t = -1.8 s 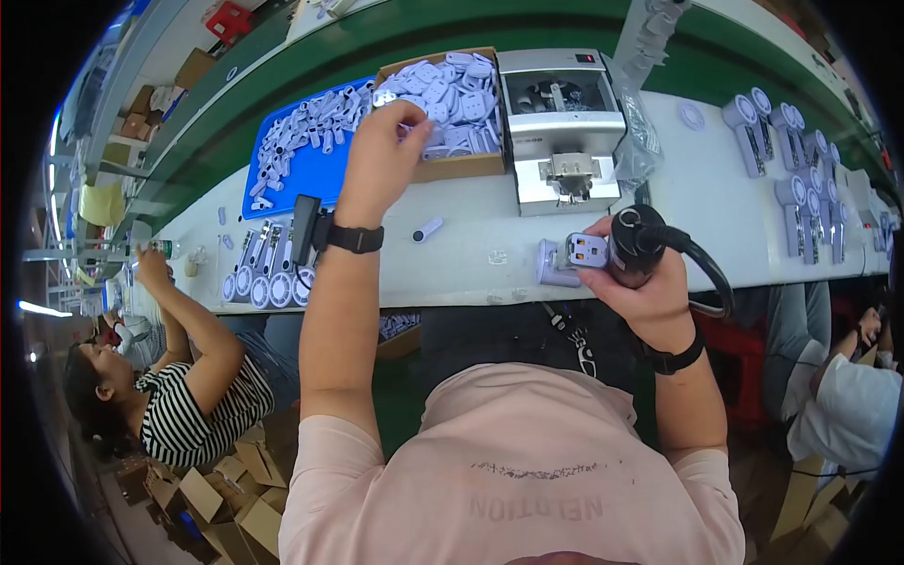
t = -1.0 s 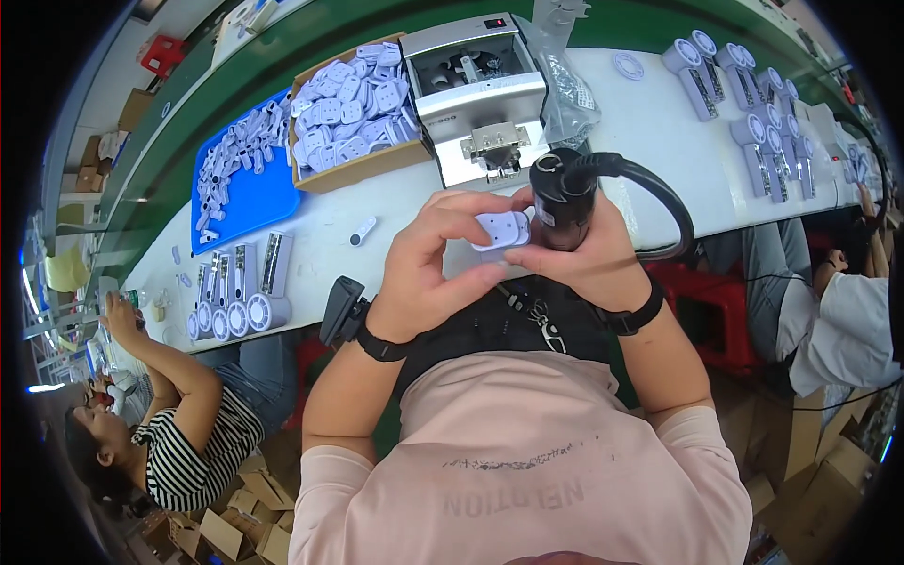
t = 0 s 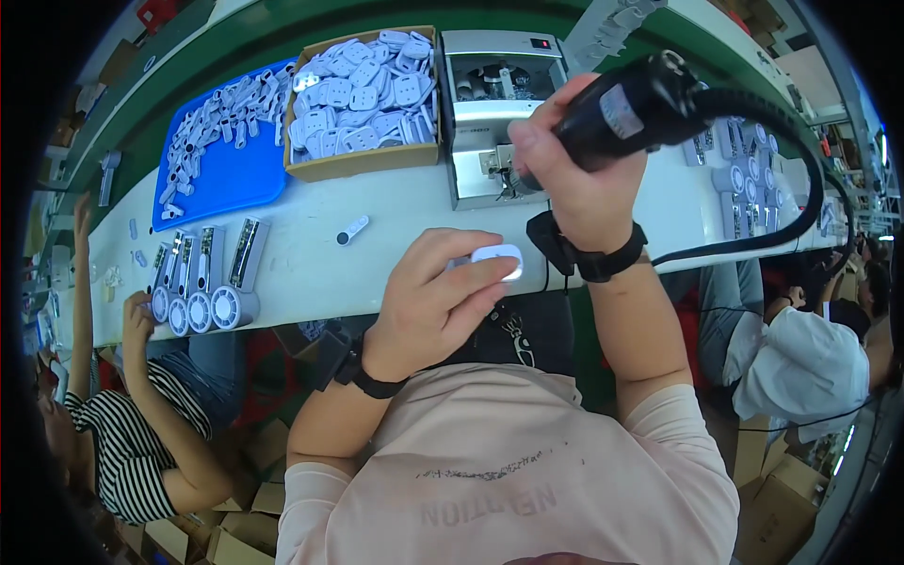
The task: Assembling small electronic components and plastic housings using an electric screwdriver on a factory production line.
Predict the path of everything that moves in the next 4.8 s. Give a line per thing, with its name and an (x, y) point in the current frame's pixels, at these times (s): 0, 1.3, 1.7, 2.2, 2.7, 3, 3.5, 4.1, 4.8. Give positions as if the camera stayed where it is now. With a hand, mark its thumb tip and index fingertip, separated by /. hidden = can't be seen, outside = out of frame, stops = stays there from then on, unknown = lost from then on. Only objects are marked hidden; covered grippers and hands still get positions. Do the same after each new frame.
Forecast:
black electric screwdriver: (614, 120) (721, 258) (611, 110) (736, 279) (734, 235) (729, 252) (728, 252) (760, 291) (756, 303)
lilac plastic end cap: (497, 260) (525, 269) (504, 263) (515, 265) (510, 253) (514, 250) (509, 256) (498, 241) (500, 243)
left hand: (496, 285)/(510, 257) (524, 287)/(522, 243) (505, 292)/(494, 244) (518, 282)/(517, 249) (515, 273)/(515, 241) (515, 277)/(515, 245) (516, 274)/(511, 239) (510, 263)/(512, 247) (513, 264)/(508, 250)
right hand: (516, 137)/(548, 92) (618, 290)/(674, 178) (526, 133)/(555, 88) (643, 290)/(690, 154) (626, 255)/(661, 133) (652, 262)/(676, 136) (682, 260)/(694, 137) (763, 281)/(780, 176) (699, 298)/(735, 172)

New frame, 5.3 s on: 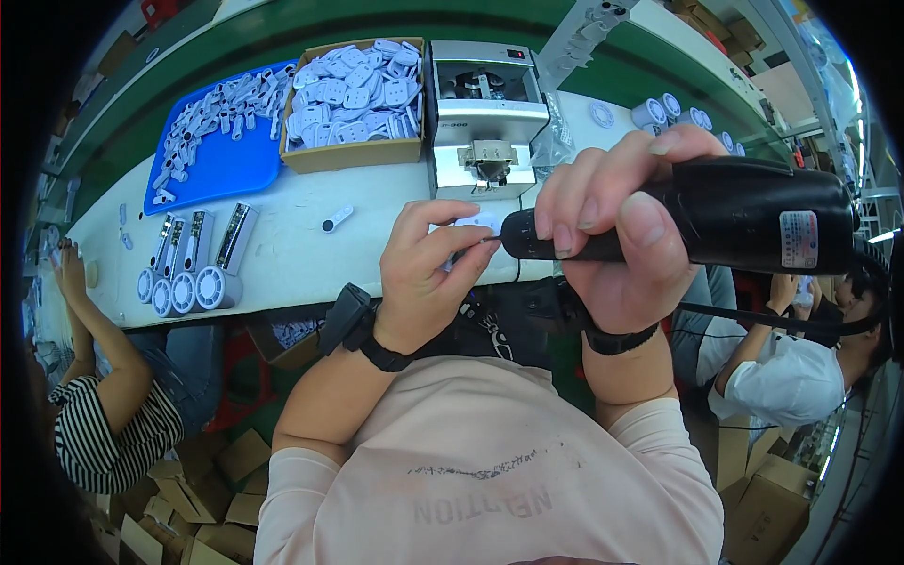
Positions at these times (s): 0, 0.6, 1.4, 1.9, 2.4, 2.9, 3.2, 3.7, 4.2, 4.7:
black electric screwdriver: (699, 216) (712, 218) (649, 161) (708, 260) (695, 235) (681, 265) (713, 255) (553, 216) (534, 204) (675, 172)
lilac handheld fan body: (461, 247) (465, 249) (464, 246) (418, 255) (259, 237) stops
lilac handheld fan body: (691, 197) (691, 197) (691, 197) (691, 197) (691, 197) (660, 220) (662, 216) (514, 231) (505, 232) (485, 234)
lilac plastic end cap: (483, 230) (490, 235) (487, 232) (445, 227) hidden hidden hidden hidden hidden hidden
lilac plastic end cap: hidden hidden hidden hidden hidden hidden hidden (407, 152) (497, 223) (480, 245)
right hand: (644, 220)/(661, 120) (675, 219)/(684, 118) (548, 182)/(575, 107) (720, 247)/(750, 183) (659, 233)/(671, 222) (660, 265)/(677, 257) (683, 243)/(703, 236) (537, 253)/(553, 208) (495, 253)/(508, 188) (604, 190)/(629, 141)

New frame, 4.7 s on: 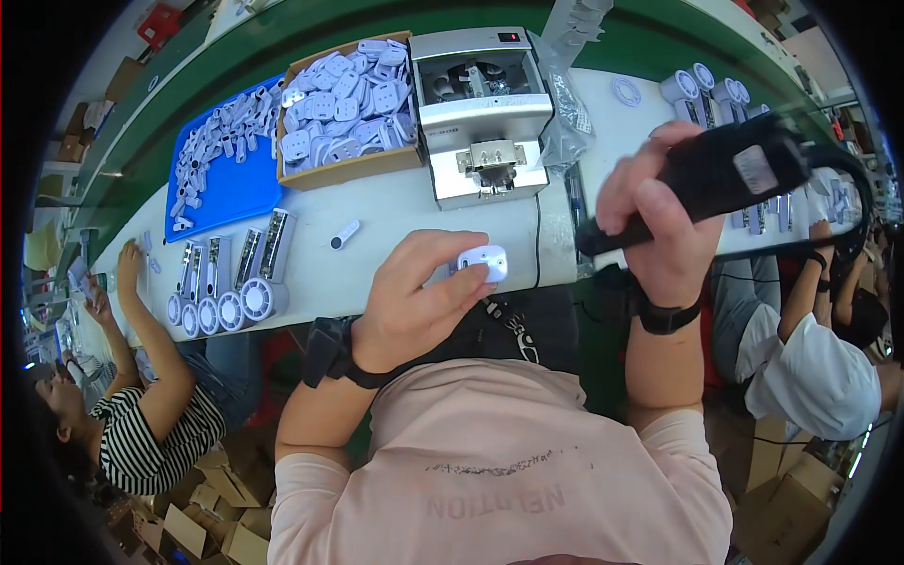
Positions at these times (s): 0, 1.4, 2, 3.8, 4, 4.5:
black electric screwdriver: (702, 177) (649, 254) (559, 98) (578, 100) (553, 119) (690, 235)
lilac handheld fan body: (469, 270) (469, 284) (453, 286) stops
lilac plastic end cap: (483, 263) (503, 269) (486, 267) (486, 262) (489, 260) (495, 256)
left hand: (486, 287)/(479, 272) (512, 283)/(505, 248) (496, 292)/(483, 261) (496, 284)/(480, 242) (498, 282)/(483, 243) (502, 276)/(492, 239)
right hand: (613, 202)/(644, 137) (534, 253)/(583, 135) (481, 127)/(507, 80) (490, 129)/(517, 81) (490, 158)/(504, 107) (566, 239)/(592, 86)

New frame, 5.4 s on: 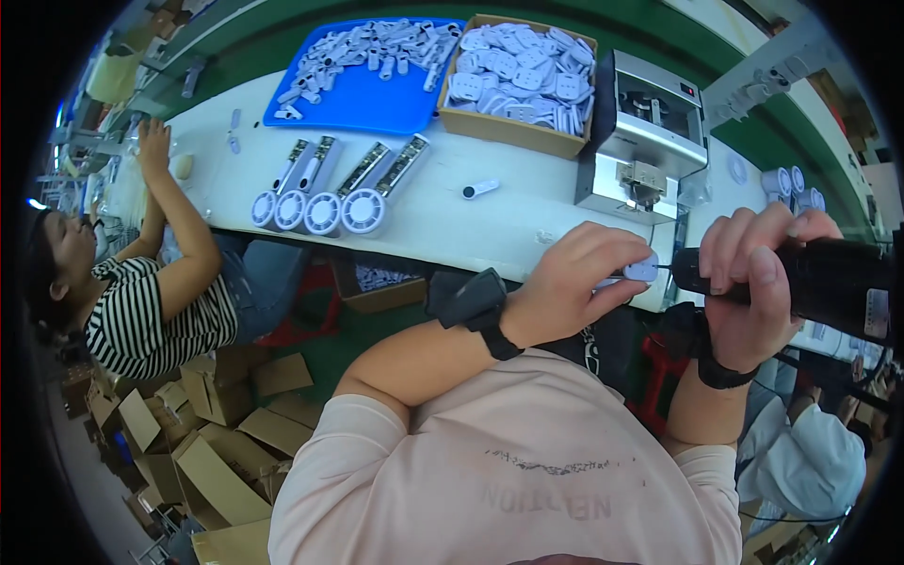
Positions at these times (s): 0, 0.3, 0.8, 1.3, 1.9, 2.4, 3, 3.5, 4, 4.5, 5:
black electric screwdriver: (791, 278) (803, 279) (756, 289) (770, 317) (804, 303) (804, 321) (685, 245) (676, 245) (656, 273) (693, 267) (796, 223)
lilac handheld fan body: (614, 278) (612, 272) (429, 201) (429, 194) (430, 184) stops
lilac handheld fan body: (798, 278) (798, 278) (798, 278) (798, 278) (792, 277) (745, 283) (654, 257) (653, 259) (640, 280) (636, 263) (628, 261)
lilac plastic end cap: hidden hidden hidden hidden hidden hidden (643, 206) (634, 239) (618, 277) (631, 265) (618, 266)
small lilac plastic tube piece: (480, 188) (480, 188) (480, 188) (471, 183) (515, 175) stops
left hand: (639, 287)/(650, 251) (617, 280)/(635, 237) (448, 179)/(456, 137) (455, 189)/(459, 175) (507, 184)/(497, 172) (516, 77)/(524, 65) (618, 227)/(640, 210) (620, 251)/(643, 234) (603, 300)/(632, 286) (617, 284)/(644, 267) (614, 293)/(634, 272)
right hand: (757, 266)/(798, 210) (782, 266)/(822, 217) (717, 284)/(732, 249) (752, 308)/(762, 302) (783, 307)/(790, 313) (765, 312)/(791, 296) (635, 279)/(666, 227) (625, 281)/(658, 223) (611, 303)/(649, 245) (631, 293)/(654, 249) (721, 190)/(755, 157)

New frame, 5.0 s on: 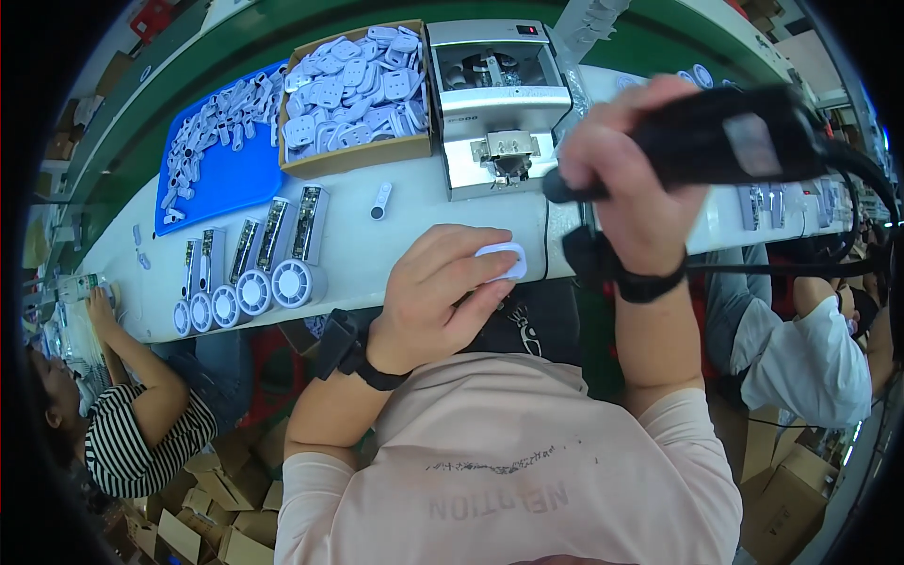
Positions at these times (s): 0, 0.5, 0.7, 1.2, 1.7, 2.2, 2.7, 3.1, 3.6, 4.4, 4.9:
black electric screwdriver: (699, 141) (575, 133) (774, 241) (737, 237) (731, 156) (675, 126) (748, 278) (753, 288) (754, 215) (738, 239) (583, 66)
lilac handheld fan body: (490, 268) (477, 275) (477, 280) (483, 279) (483, 283) (482, 283) (492, 268) (495, 267) (499, 258) (502, 265) (442, 268)
lilac plastic end cap: (501, 261) (510, 255) (513, 257) (519, 256) (521, 264) (520, 264) (523, 250) (527, 252) (523, 235) (529, 248) (475, 244)
left hand: (510, 288)/(519, 264) (520, 271)/(515, 232) (523, 274)/(518, 230) (532, 274)/(527, 239) (533, 290)/(518, 260) (530, 285)/(519, 253) (532, 274)/(533, 254) (537, 277)/(539, 257) (534, 262)/(532, 239) (536, 264)/(535, 241) (479, 279)/(474, 238)
right hand: (582, 138)/(617, 79) (516, 154)/(534, 107) (726, 210)/(759, 111) (581, 235)/(631, 142) (608, 134)/(641, 62) (579, 123)/(611, 68) (607, 278)/(685, 158) (606, 287)/(691, 177) (571, 247)/(645, 140) (600, 253)/(690, 145) (495, 110)/(522, 59)

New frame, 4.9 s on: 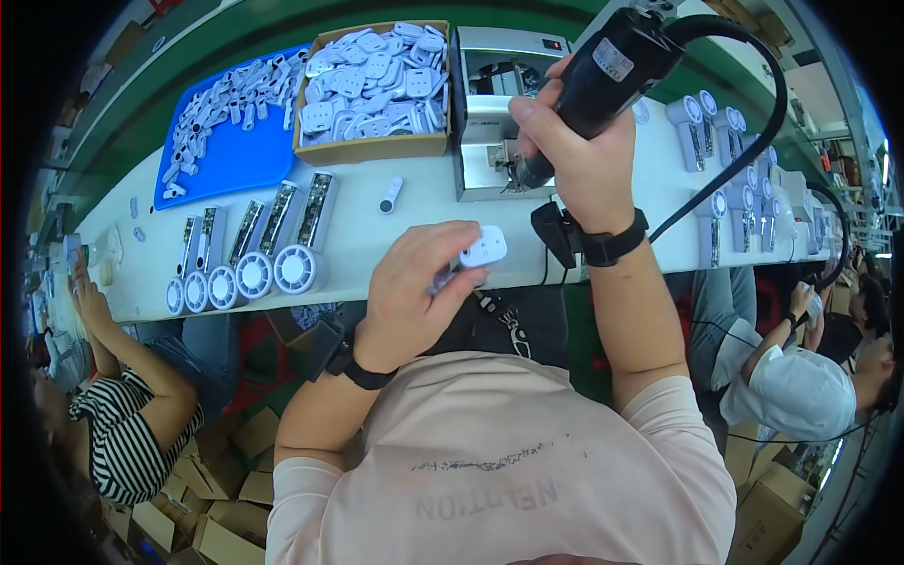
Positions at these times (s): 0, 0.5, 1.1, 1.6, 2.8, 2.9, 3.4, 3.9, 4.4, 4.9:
black electric screwdriver: (600, 88) (709, 217) (773, 283) (727, 275) (596, 235) (593, 233) (769, 261) (766, 239) (749, 210) (752, 227)
lilac handheld fan body: (455, 264) (459, 261) (449, 245) (392, 260) stops
lilac handheld fan body: (712, 223) (712, 223) (712, 223) (715, 234) (515, 253) (514, 250) (509, 260) (512, 266) (515, 265) (525, 269)
left hand: (483, 280)/(484, 239) (458, 269)/(480, 205) (430, 257)/(448, 208) (394, 201)/(399, 162) (532, 248)/(543, 224) (537, 242)/(548, 215) (538, 276)/(550, 241) (543, 274)/(551, 239) (546, 275)/(552, 242) (538, 283)/(552, 244)
right hand: (515, 121)/(544, 76) (657, 200)/(688, 151) (747, 266)/(772, 240) (706, 271)/(718, 273) (544, 266)/(551, 223) (542, 262)/(551, 220) (724, 264)/(759, 190) (662, 237)/(717, 119) (615, 225)/(678, 128) (648, 228)/(707, 145)

